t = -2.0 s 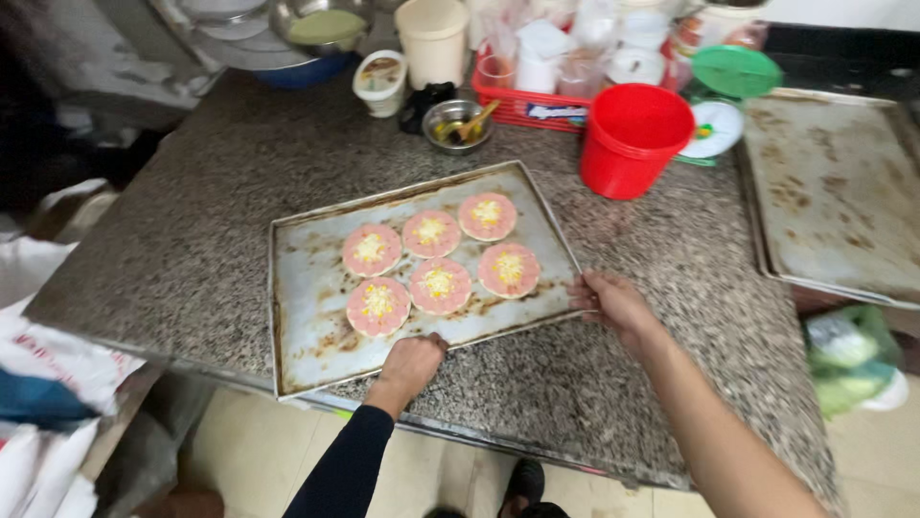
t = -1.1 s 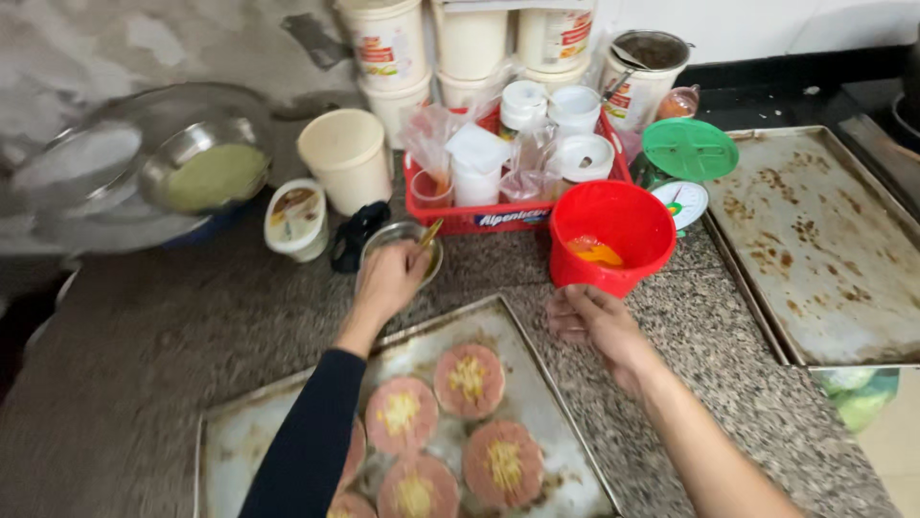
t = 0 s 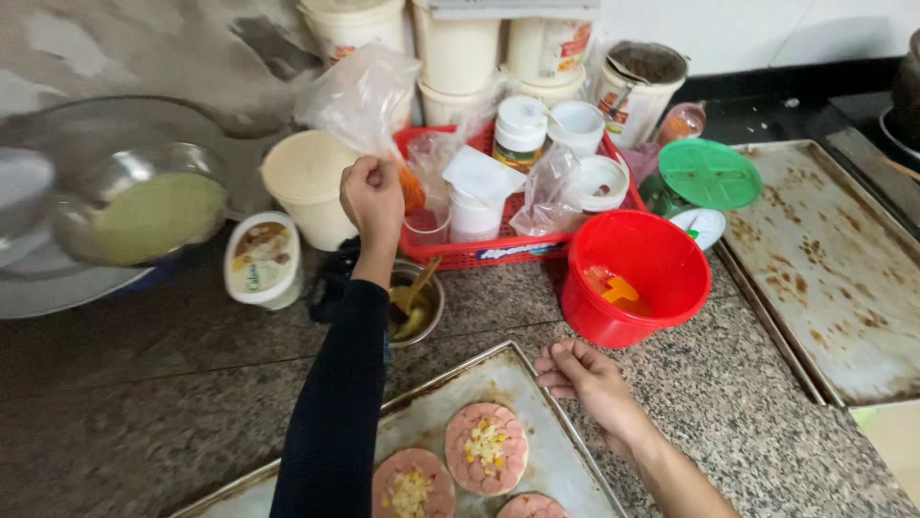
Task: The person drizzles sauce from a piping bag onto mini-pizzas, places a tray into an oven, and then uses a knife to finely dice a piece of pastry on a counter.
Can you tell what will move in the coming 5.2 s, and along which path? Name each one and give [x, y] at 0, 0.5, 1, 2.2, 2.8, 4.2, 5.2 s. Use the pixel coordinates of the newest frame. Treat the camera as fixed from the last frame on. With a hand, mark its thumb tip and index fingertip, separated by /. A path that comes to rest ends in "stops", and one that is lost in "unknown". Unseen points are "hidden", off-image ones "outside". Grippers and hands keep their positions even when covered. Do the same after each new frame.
clear piping bag of red sauce: [377, 137] [498, 313] [687, 506] outside outside outside [441, 501]
left hand: [385, 159]/[381, 162] [469, 309]/[478, 311] outside outside outside outside [484, 455]/[510, 488]
right hand: [560, 348]/[545, 360] [546, 378]/[522, 339] [658, 416]/[657, 444] outside outside outside [583, 493]/[564, 466]

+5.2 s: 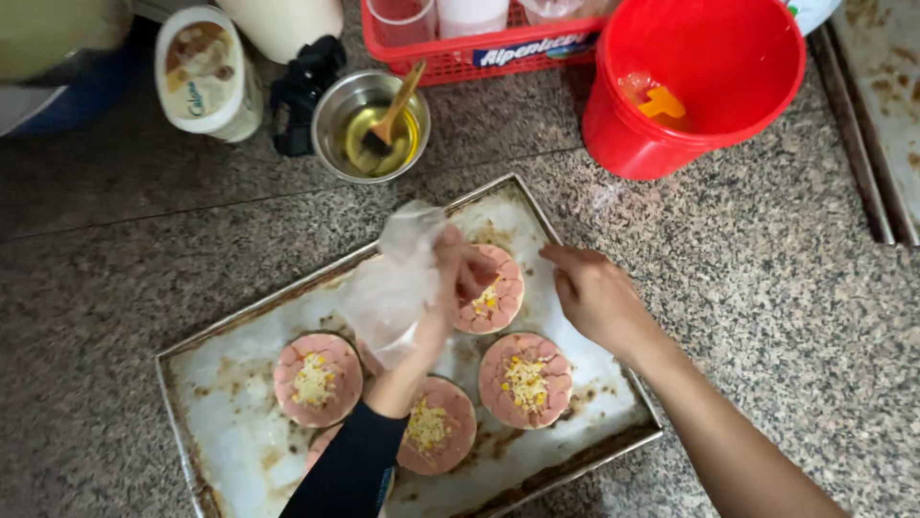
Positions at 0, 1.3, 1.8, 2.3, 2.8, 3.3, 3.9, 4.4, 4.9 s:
clear piping bag of red sauce: [417, 281] [412, 274] [434, 311] [375, 289] [323, 321] [360, 350] [334, 368] [270, 351] [277, 368]
left hand: [460, 238]/[489, 271] [433, 228]/[449, 245] [431, 252]/[445, 266] [419, 262]/[434, 273] [353, 263]/[384, 312] [356, 314]/[378, 359] [337, 317]/[358, 361] [293, 300]/[324, 341] [312, 323]/[334, 358]
right hand: [565, 277]/[549, 253] [556, 279]/[545, 271] [552, 277]/[549, 269] [552, 280]/[547, 271] [547, 268]/[535, 262] [501, 295]/[488, 289] [469, 303]/[458, 284] [446, 316]/[439, 300] [427, 322]/[422, 310]

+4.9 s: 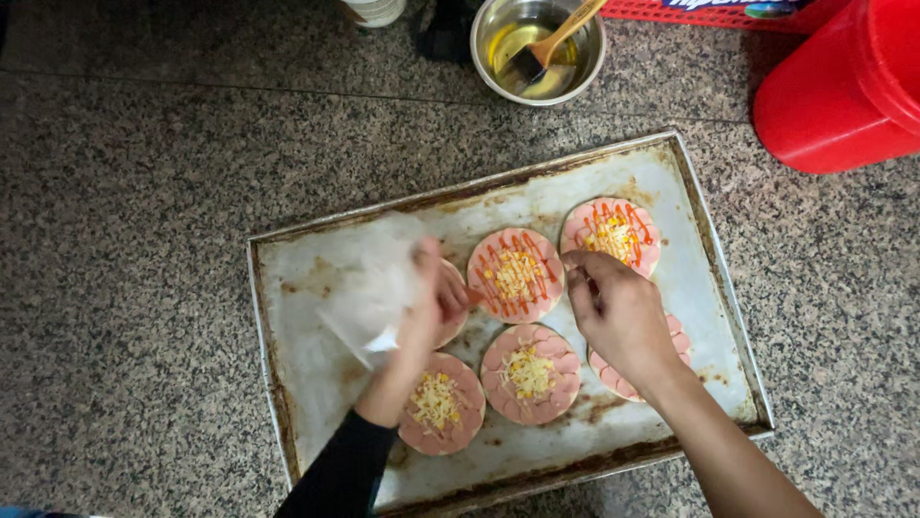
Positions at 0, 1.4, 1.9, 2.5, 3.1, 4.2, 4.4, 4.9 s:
clear piping bag of red sauce: [391, 288] [329, 311] [284, 312] [261, 333] [383, 423] [307, 433] [369, 457] [310, 464]
left hand: [436, 251]/[447, 291] [365, 261]/[376, 304] [331, 264]/[355, 307] [288, 277]/[325, 321] [416, 364]/[426, 366] [361, 374]/[387, 409] [385, 409]/[404, 431] [320, 399]/[360, 433]
right hand: [575, 274]/[568, 262] [502, 287]/[494, 276] [487, 288]/[479, 277] [480, 298]/[473, 288] [496, 328]/[492, 318] [494, 358]/[485, 345] [489, 363]/[480, 350] [485, 372]/[477, 358]

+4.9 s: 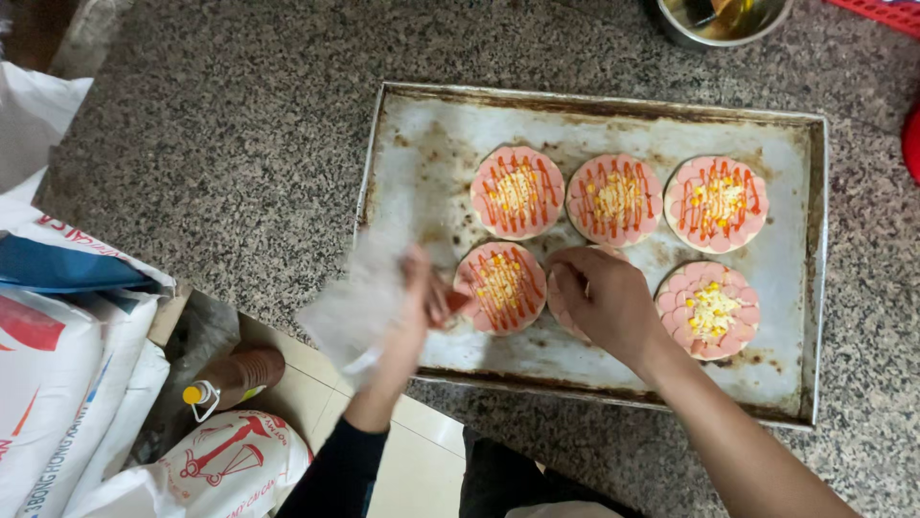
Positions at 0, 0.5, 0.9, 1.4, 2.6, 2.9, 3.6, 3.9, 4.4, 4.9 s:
clear piping bag of red sauce: [379, 302] [364, 293] [534, 291] [532, 280] [473, 268] [464, 273] [482, 291] [547, 287] [690, 310] [630, 261]
left hand: [403, 251]/[426, 295] [390, 248]/[417, 293] [576, 254]/[578, 296] [575, 252]/[577, 283] [538, 249]/[538, 265] [533, 255]/[534, 251] [523, 258]/[525, 272] [613, 256]/[601, 281] [748, 295]/[756, 295] [679, 255]/[688, 235]
right hand: [561, 270]/[555, 258] [590, 268]/[583, 255] [687, 272]/[683, 259] [704, 291]/[697, 280] [666, 283]/[659, 273] [653, 284]/[646, 272] [711, 277]/[709, 259] [815, 291]/[811, 267] [777, 324]/[767, 298] [769, 315]/[765, 297]

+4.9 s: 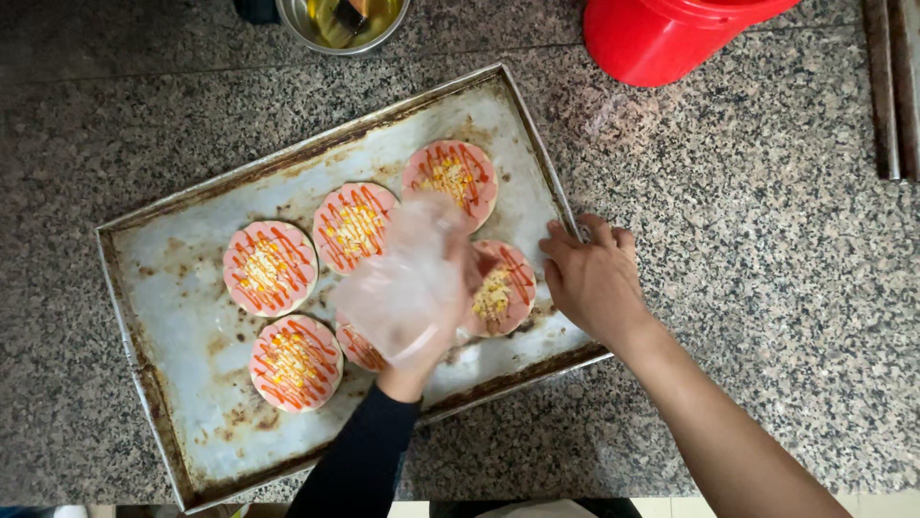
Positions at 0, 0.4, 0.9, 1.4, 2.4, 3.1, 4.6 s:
clear piping bag of red sauce: [417, 276] [423, 301] [417, 305] [407, 323] [350, 316] [343, 289] [196, 247]
left hand: [454, 252]/[458, 228] [462, 263]/[468, 242] [444, 277]/[450, 260] [439, 290]/[448, 275] [364, 272]/[396, 289] [311, 222]/[358, 263] [121, 178]/[211, 236]
right hand: [551, 267]/[546, 251] [547, 264]/[548, 254] [545, 264]/[547, 256] [543, 262]/[545, 249] [544, 262]/[542, 241] [503, 299]/[497, 278] [358, 224]/[359, 233]

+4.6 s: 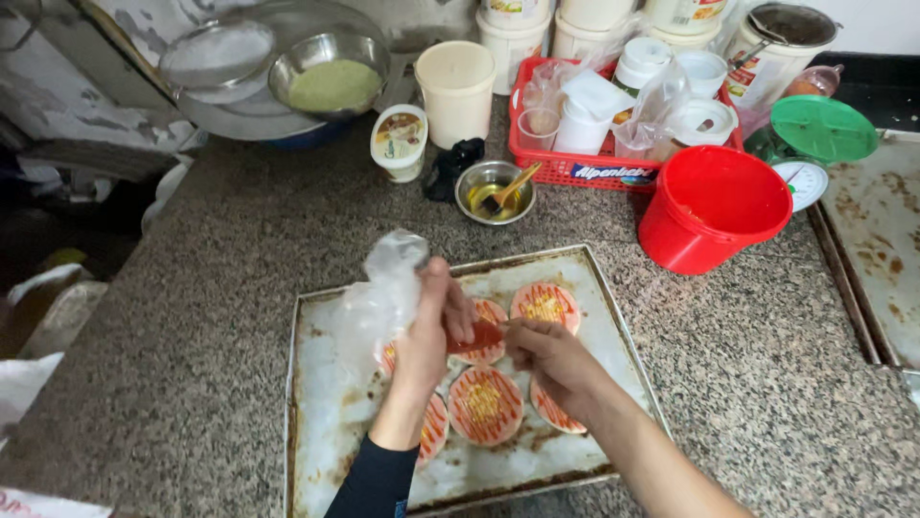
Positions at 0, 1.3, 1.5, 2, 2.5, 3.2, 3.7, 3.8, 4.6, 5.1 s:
metal baking tray with mini-pizzas: [469, 381] [469, 381] [469, 381] [469, 381] [469, 381] [453, 364] [466, 378] [461, 383] outside hidden
clear piping bag of red sauce: [424, 317] [527, 84] [535, 94] [535, 94] [535, 94] [535, 94] [535, 94] [535, 94] [535, 94] hidden
left hand: [433, 267]/[451, 308] [528, 87]/[523, 99] [517, 104]/[515, 107] [520, 266]/[515, 266] [336, 319]/[414, 288] [300, 354]/[293, 351] [307, 346]/[320, 347] [301, 346]/[320, 342] outside outside
right hand: [505, 331]/[502, 338] [614, 217]/[585, 220] [603, 214]/[573, 217] [512, 278]/[480, 289] [393, 381]/[391, 377] [537, 412]/[521, 433] [523, 476]/[524, 473] [521, 480]/[525, 470] outside unknown

